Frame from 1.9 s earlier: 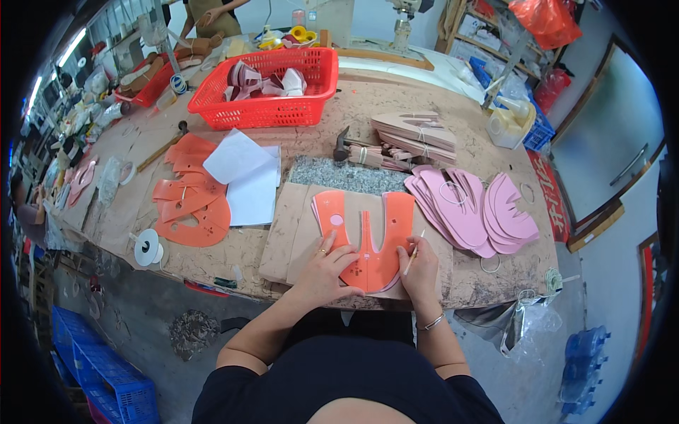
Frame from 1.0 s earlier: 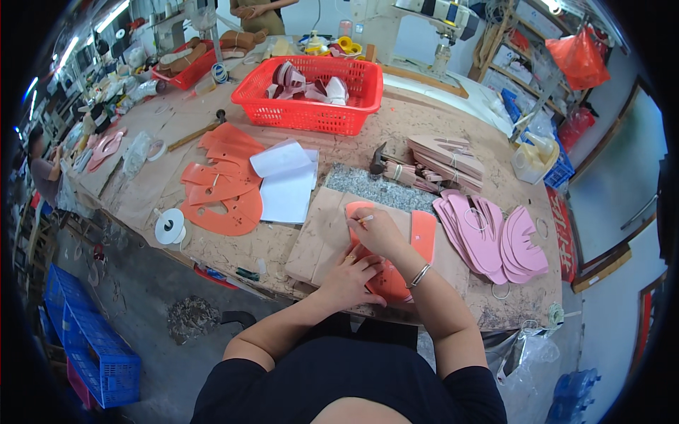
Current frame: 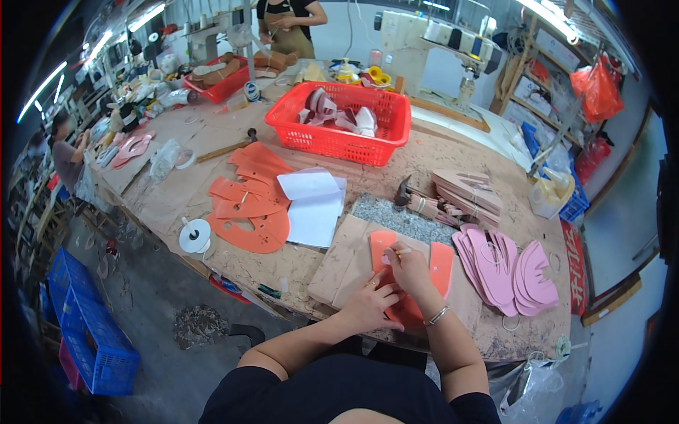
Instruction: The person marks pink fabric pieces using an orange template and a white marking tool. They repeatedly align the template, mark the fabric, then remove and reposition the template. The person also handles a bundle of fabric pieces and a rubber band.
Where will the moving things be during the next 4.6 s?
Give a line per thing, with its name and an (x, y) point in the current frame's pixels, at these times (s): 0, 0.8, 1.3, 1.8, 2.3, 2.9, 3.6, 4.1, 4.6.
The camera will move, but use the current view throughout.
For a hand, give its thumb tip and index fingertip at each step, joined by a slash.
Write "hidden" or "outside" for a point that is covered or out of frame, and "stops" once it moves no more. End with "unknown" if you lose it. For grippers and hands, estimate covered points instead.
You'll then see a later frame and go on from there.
orange template: (403, 295) (412, 289) (406, 291) (406, 290) (406, 291) (405, 297) (357, 210) (412, 294) (408, 292)
white marking pen: (402, 252) (436, 288) (430, 289) (425, 291) (457, 263) (464, 272) (423, 330) (585, 289) (446, 297)
pink fabric piece: hidden hidden hidden hidden hidden hidden (411, 285) (579, 242) (536, 278)
left hand: (399, 328)/(403, 294) (400, 328)/(401, 295) (396, 328)/(399, 295) (395, 329)/(399, 295) (394, 329)/(398, 296) (388, 329)/(396, 301) (310, 247)/(320, 233) (394, 325)/(409, 316) (396, 328)/(402, 316)
right hand: (387, 249)/(390, 252) (437, 284)/(433, 286) (427, 285)/(425, 287) (416, 289)/(415, 287) (450, 261)/(447, 263) (458, 264)/(454, 261) (421, 315)/(423, 306) (587, 274)/(591, 271) (429, 304)/(442, 287)

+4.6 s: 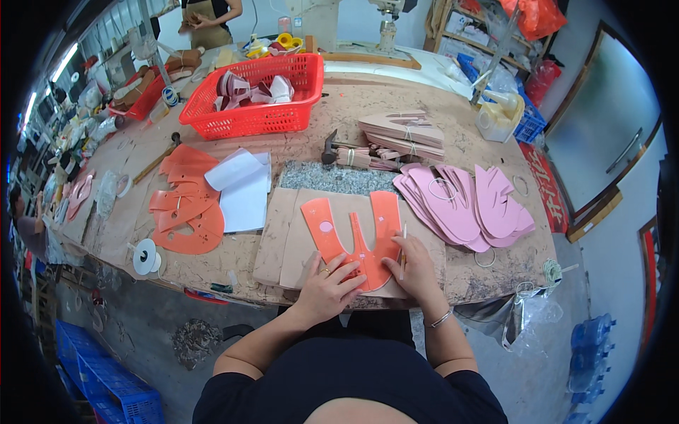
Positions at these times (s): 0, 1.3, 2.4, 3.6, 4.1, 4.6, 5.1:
orange template: (361, 251) (356, 252) (362, 249) (367, 251) (265, 179) (254, 190) (293, 176)
white marking pen: (404, 247) (336, 217) (384, 238) (395, 212) (391, 280) (377, 273) (530, 176)
pink fabric piece: hidden hidden hidden hidden (359, 248) (357, 244) (479, 137)
left hand: (359, 292)/(361, 278) (364, 289)/(366, 276) (362, 289)/(365, 276) (362, 291)/(367, 277) (237, 224)/(245, 216) (225, 230)/(224, 221) (248, 233)/(249, 216)
right hand: (388, 259)/(397, 238) (326, 220)/(330, 222) (376, 234)/(376, 240) (389, 207)/(392, 209) (375, 290)/(378, 275) (381, 290)/(378, 281) (521, 156)/(525, 149)

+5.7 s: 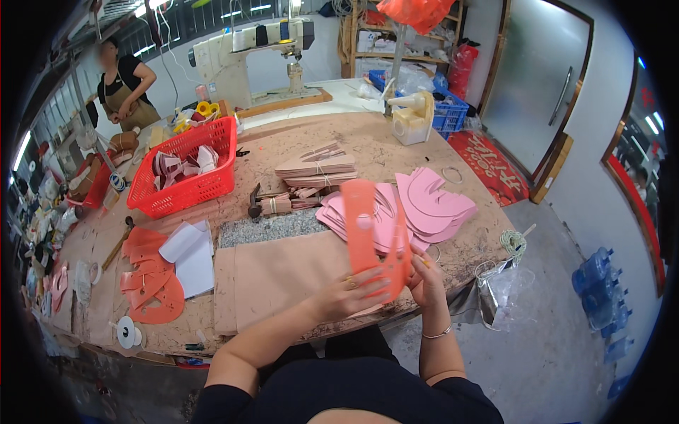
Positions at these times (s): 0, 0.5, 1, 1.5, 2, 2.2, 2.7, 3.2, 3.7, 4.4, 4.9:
orange template: (377, 242) (439, 206) (432, 208) (284, 283) (294, 298) (297, 298) (282, 293) (307, 279) (296, 252) (342, 258) (369, 276)
white marking pen: (424, 262) (395, 277) (359, 294) (317, 310) (350, 264) (351, 260) (345, 261) (356, 247) hidden hidden hidden
bundle of pink fabric pieces: (355, 215) (365, 213) (320, 255) (295, 257) (311, 266) (314, 264) (307, 263) (309, 251) (305, 238) (332, 250) (346, 274)
rubber band: (362, 209) (362, 209) (362, 209) (362, 209) (296, 232) (273, 240) (235, 257) (200, 272) stops
left hand: (365, 300)/(385, 291) (379, 249)/(394, 230) (292, 279)/(308, 268) (268, 283)/(256, 265) (275, 250)/(271, 240) (294, 248)/(292, 242) (238, 268)/(230, 258) (288, 263)/(275, 244) (282, 255)/(268, 238) (324, 314)/(314, 267) (346, 335)/(334, 292)
right hand: (421, 250)/(415, 242) (452, 226)/(448, 220) (451, 226)/(447, 222) (307, 289)/(307, 273) (330, 277)/(346, 249) (331, 271)/(347, 245) (322, 270)/(348, 239) (333, 251)/(355, 228) (324, 244)/(336, 220) (322, 244)/(334, 227) (324, 250)/(342, 229)

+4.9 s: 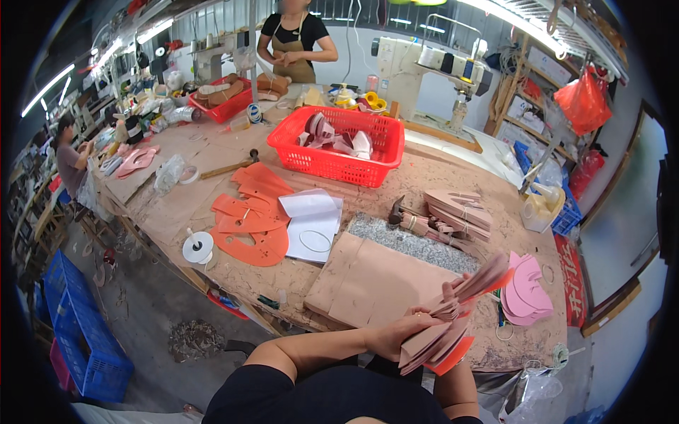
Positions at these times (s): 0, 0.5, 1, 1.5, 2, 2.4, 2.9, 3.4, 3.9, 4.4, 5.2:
orange template: (467, 323) (423, 294) (399, 309) stops
white marking pen: hidden (475, 302) (439, 319) (439, 315) (435, 319) (439, 316) (441, 314) (416, 272) (402, 266) (449, 284) (450, 281)
bundle of pink fabric pieces: (448, 313) (425, 274) (405, 296) stops
left hand: (420, 362)/(440, 323) (400, 294)/(415, 279) (382, 344)/(390, 316) (376, 344)/(382, 309) (372, 346)/(381, 311) (375, 346)/(384, 312) (378, 347)/(385, 312) (382, 344)/(385, 313) unknown
right hand: (442, 283)/(461, 274) (448, 293)/(452, 290) (424, 309)/(445, 299) (421, 310)/(444, 299) (418, 315)/(442, 302) (420, 313)/(444, 301) (429, 308)/(450, 296) (407, 267)/(402, 269) (394, 263)/(395, 268) (444, 276)/(440, 285) (440, 279)/(441, 285)

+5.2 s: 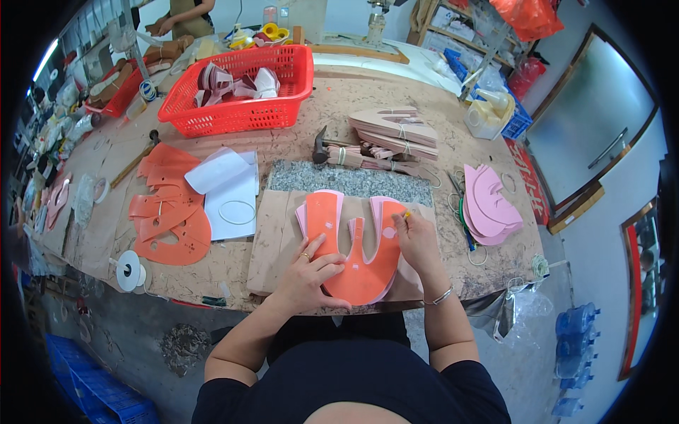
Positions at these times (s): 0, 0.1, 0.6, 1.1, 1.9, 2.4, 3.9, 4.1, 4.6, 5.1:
orange template: (355, 258) (356, 257) (354, 258) (322, 226) (352, 255) (352, 257) (358, 259) (359, 257) stops
white marking pen: (404, 215) (401, 215) (371, 248) (392, 310) (534, 200) (407, 267) (347, 209) (348, 211) (365, 249) (408, 223)
pink fabric piece: hidden hidden hidden (382, 265) (515, 178) (475, 201) stops
left hand: (347, 307)/(340, 268) (347, 307)/(340, 268) (346, 306)/(340, 269) (269, 253)/(280, 241) (341, 297)/(345, 275) (333, 303)/(340, 276) (339, 300)/(346, 270) stops
right hand: (392, 216)/(395, 221) (392, 215)/(394, 217) (355, 254)/(359, 255) (370, 291)/(377, 282) (529, 184)/(529, 181) (384, 271)/(399, 249) (333, 208)/(338, 210) (332, 210)/(337, 214) (353, 250)/(358, 252) (392, 220)/(393, 228)

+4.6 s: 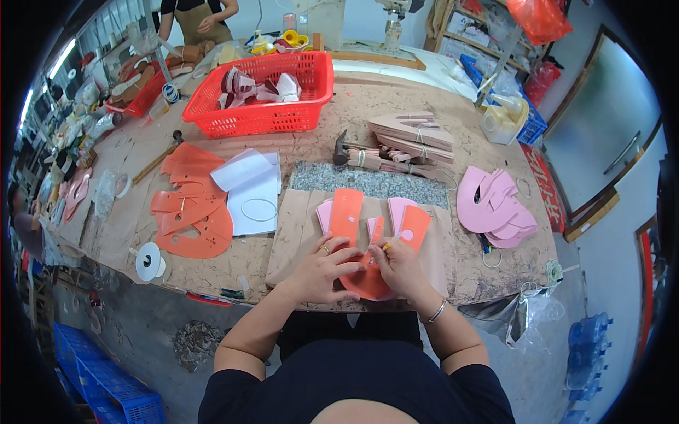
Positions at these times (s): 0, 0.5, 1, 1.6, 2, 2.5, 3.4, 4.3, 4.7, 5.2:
orange template: (369, 252) (372, 253) (372, 252) (271, 180) (371, 249) (373, 257) (374, 258) (376, 257) (374, 255) hidden
white marking pen: (382, 248) (424, 224) (422, 220) (374, 295) (541, 197) (440, 256) (425, 250) (402, 236) (393, 248) (412, 210)
pink fabric piece: hidden hidden hidden (375, 255) (503, 181) (490, 193) stops
left hand: (357, 298)/(362, 269) (355, 299)/(362, 269) (353, 296)/(361, 270) (249, 230)/(253, 206) (353, 285)/(358, 265) (372, 309)/(369, 280) (372, 304)/(371, 276) stops
right hand: (370, 248)/(375, 251) (409, 221)/(410, 229) (412, 217)/(411, 220) (358, 294)/(366, 289) (537, 176)/(538, 175) (424, 244)/(436, 228) (403, 240)/(406, 224) (382, 241)/(383, 248) (381, 248)/(381, 250) (400, 210)/(403, 214)

